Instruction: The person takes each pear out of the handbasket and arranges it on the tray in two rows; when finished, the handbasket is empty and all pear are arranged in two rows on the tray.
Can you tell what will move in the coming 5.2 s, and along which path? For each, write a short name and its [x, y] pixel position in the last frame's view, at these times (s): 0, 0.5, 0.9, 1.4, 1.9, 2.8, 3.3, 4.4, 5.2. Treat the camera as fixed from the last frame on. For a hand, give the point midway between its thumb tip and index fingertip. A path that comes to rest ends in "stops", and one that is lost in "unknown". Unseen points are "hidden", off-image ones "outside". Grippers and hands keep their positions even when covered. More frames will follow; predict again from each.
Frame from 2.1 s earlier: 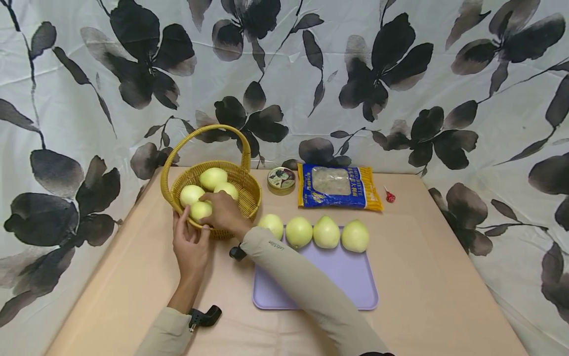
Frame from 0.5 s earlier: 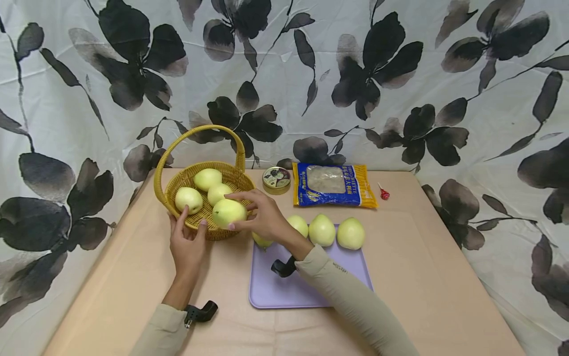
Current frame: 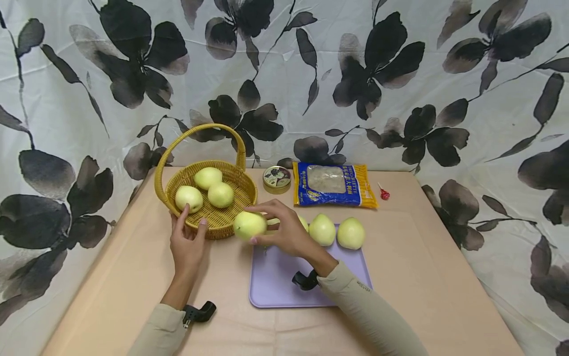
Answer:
pale yellow-green pear: [250, 225] [265, 244] [270, 262] [271, 268] [266, 267] [265, 257] stops
right hand: [245, 226] [261, 247] [266, 266] [269, 273] [266, 271] [269, 255] [252, 218] [209, 181] [214, 204]

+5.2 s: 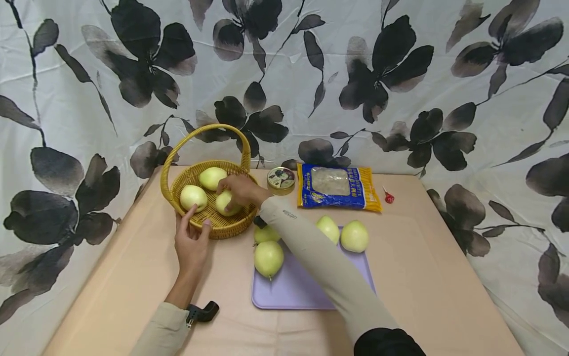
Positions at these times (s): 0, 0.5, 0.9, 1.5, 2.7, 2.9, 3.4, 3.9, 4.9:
pale yellow-green pear: [228, 203] [224, 205] [224, 199] [242, 201] [297, 248] [297, 255] [297, 260] stops
right hand: [218, 204] [215, 206] [218, 198] [236, 200] [292, 249] [292, 256] [291, 262] [296, 256] [263, 208]

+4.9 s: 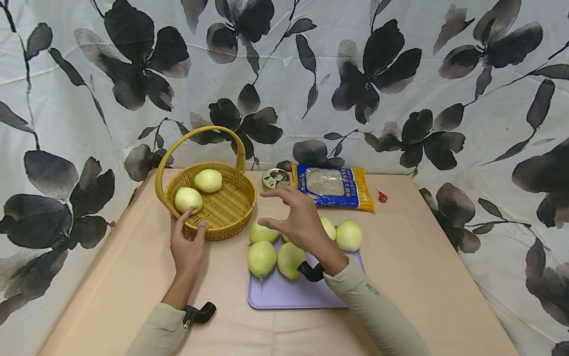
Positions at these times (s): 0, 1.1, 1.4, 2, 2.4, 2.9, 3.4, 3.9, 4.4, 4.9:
pale yellow-green pear: [188, 201] [188, 201] [188, 201] [188, 201] [190, 202] [193, 205] [204, 207] [209, 201] [227, 206] [262, 221]
right hand: [258, 208] [212, 183] [199, 190] [183, 198] [182, 202] [184, 208] [195, 209] [200, 199] [219, 203] [255, 220]

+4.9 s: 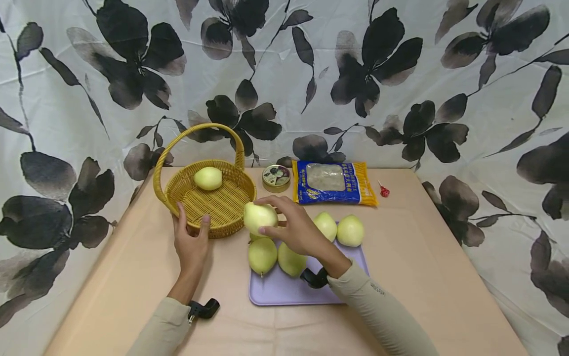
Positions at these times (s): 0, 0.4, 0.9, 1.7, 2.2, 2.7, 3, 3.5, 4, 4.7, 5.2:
pale yellow-green pear: [260, 219] [287, 230] [310, 243] [324, 259] [322, 262] [317, 266] stops
right hand: [254, 217] [282, 230] [308, 243] [321, 261] [324, 261] [318, 240] [298, 220] [260, 193] [223, 177] [203, 170] [201, 177]

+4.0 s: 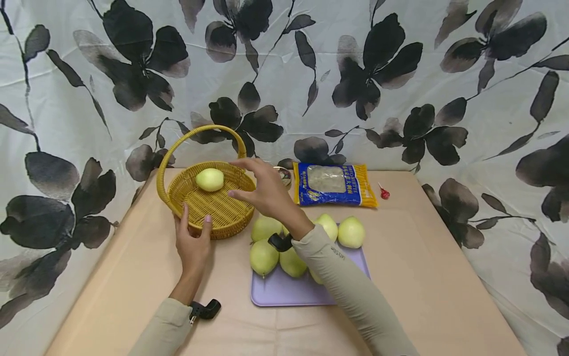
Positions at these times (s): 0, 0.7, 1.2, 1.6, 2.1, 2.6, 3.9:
pale yellow-green pear: [210, 180] [210, 180] [208, 180] [209, 184] [205, 198] [214, 200] [280, 213]
right hand: [226, 178] [206, 172] [203, 178] [205, 179] [198, 200] [207, 200] [276, 214]

